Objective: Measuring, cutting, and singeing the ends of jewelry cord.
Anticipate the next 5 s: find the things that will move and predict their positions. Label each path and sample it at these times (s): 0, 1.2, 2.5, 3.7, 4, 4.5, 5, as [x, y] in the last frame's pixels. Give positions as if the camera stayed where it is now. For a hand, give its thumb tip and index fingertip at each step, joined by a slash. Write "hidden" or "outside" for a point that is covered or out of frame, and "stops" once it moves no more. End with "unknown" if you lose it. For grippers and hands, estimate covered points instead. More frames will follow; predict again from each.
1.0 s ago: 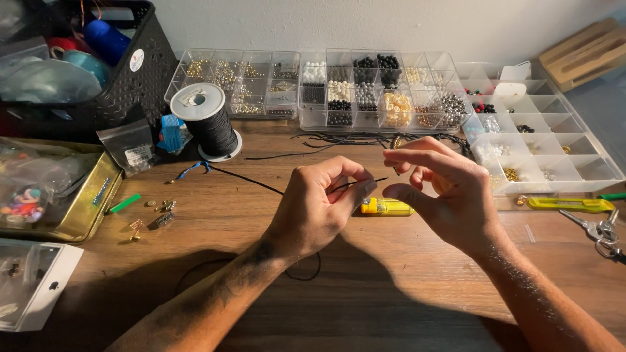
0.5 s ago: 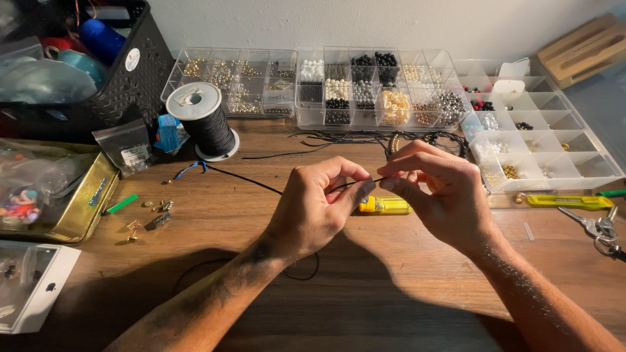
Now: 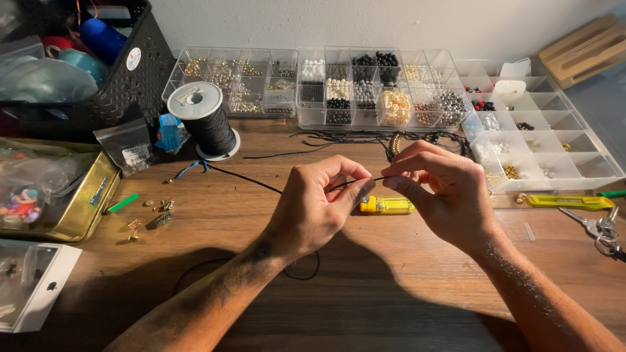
left hand: [373, 187]/[376, 186] [372, 184]/[376, 185] [370, 185]/[374, 186] [365, 192]/[363, 200] [363, 190]/[361, 196] [362, 192]/[361, 198] [366, 195]/[365, 200]
right hand: [382, 179]/[382, 175] [385, 178]/[384, 175] [387, 178]/[387, 178] [397, 178]/[389, 182] [390, 182]/[385, 183] [394, 182]/[389, 185] [384, 185]/[384, 197]

